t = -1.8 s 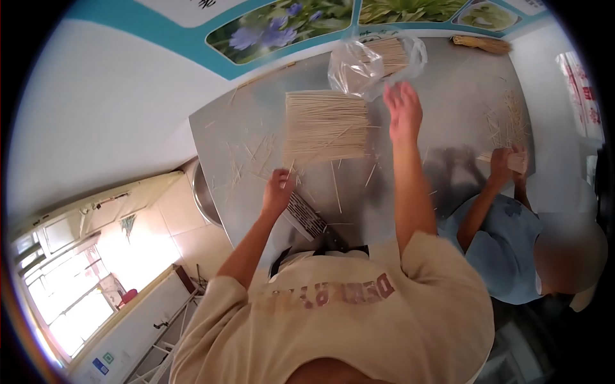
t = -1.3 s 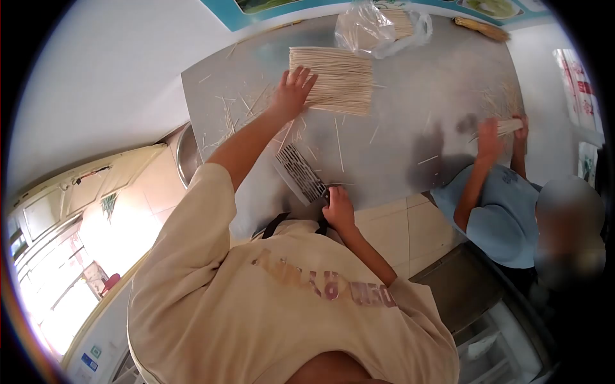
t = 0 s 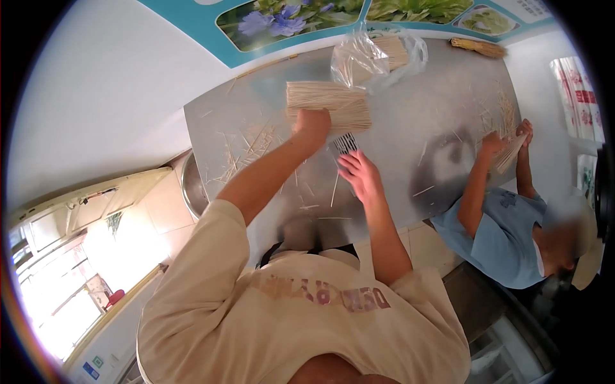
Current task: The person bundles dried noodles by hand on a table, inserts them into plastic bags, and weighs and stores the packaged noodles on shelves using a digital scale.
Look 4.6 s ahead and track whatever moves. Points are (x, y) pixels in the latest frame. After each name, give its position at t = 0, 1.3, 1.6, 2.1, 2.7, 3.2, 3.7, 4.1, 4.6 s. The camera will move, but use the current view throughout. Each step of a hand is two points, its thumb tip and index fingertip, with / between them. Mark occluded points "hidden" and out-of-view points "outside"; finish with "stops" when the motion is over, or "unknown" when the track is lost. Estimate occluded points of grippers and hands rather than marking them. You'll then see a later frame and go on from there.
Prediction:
cleaver with dark handle: (348, 154) (365, 183) stops
bundle of dried noodles: (329, 119) (318, 192) (326, 185) (327, 220) (260, 229) (259, 229) (234, 224) (275, 223) (271, 209)
left hand: (319, 129)/(319, 118) (333, 202)/(318, 165) (337, 194)/(332, 180) (331, 246)/(333, 246) (268, 258)/(270, 222) (266, 244)/(265, 219) (246, 227)/(246, 218) (279, 255)/(283, 255) (262, 238)/(251, 206)
right hand: (360, 152)/(351, 154) (311, 190)/(311, 179) (316, 200)/(320, 181) (331, 197)/(306, 216) (256, 238)/(252, 226) (255, 238)/(248, 225) (287, 226)/(290, 204) (291, 201)/(266, 214) (258, 221)/(257, 210)

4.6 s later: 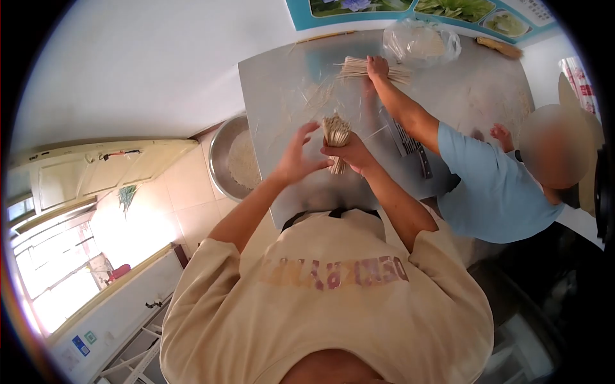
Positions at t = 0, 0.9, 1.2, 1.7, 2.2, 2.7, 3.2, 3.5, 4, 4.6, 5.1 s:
clear plastic bag: (421, 43) (421, 43) (421, 43) (421, 43) (421, 43) (421, 43) (421, 43) (421, 43) (421, 43) (422, 37) (429, 31)
bundle of dried noodles: (336, 143) (343, 120) (359, 107) (335, 160) (353, 145) (367, 150) (391, 156) (415, 134) (441, 107) (452, 42) (418, 38)
left hand: (329, 165)/(323, 132) (351, 139)/(350, 82) (354, 161)/(336, 132) (326, 195)/(344, 191) (304, 162)/(337, 165) (341, 180)/(328, 157) (379, 188)/(389, 182) (401, 170)/(407, 167) (396, 106)/(413, 112) (421, 38)/(411, 31) (419, 15)/(423, 19)
right hand: (325, 150)/(324, 142) (332, 118)/(332, 99) (350, 93)/(347, 95) (383, 133)/(328, 122) (349, 132)/(350, 124) (356, 145)/(359, 138) (439, 147)/(379, 126) (444, 125)/(400, 114) (447, 95)/(446, 92) (459, 35)/(461, 37) (416, 26)/(415, 28)

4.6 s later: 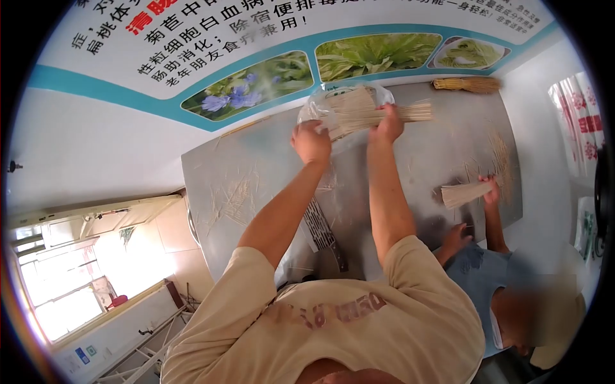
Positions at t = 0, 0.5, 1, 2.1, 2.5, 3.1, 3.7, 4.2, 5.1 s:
clear plastic bag: (346, 110) (345, 110) (346, 117) (380, 109) (378, 105) stops
bundle of dried noodles: (377, 116) (342, 112) (343, 106) (377, 107) (379, 104) hidden hidden hidden hidden
left hand: (325, 128)/(312, 122) (302, 110)/(307, 114) (299, 105)/(304, 109) (330, 92)/(326, 99) (332, 88)/(326, 89) (283, 236)/(275, 219) (264, 290)/(261, 279) (216, 225)/(212, 215) (205, 169)/(205, 169)
right hand: (387, 104)/(391, 104) (339, 97)/(340, 99) (391, 92)/(402, 88) (442, 90)/(441, 93) (423, 101)/(433, 88) (367, 197)/(375, 185) (316, 291)/(316, 286) (336, 334)/(337, 335) (332, 354)/(334, 354)

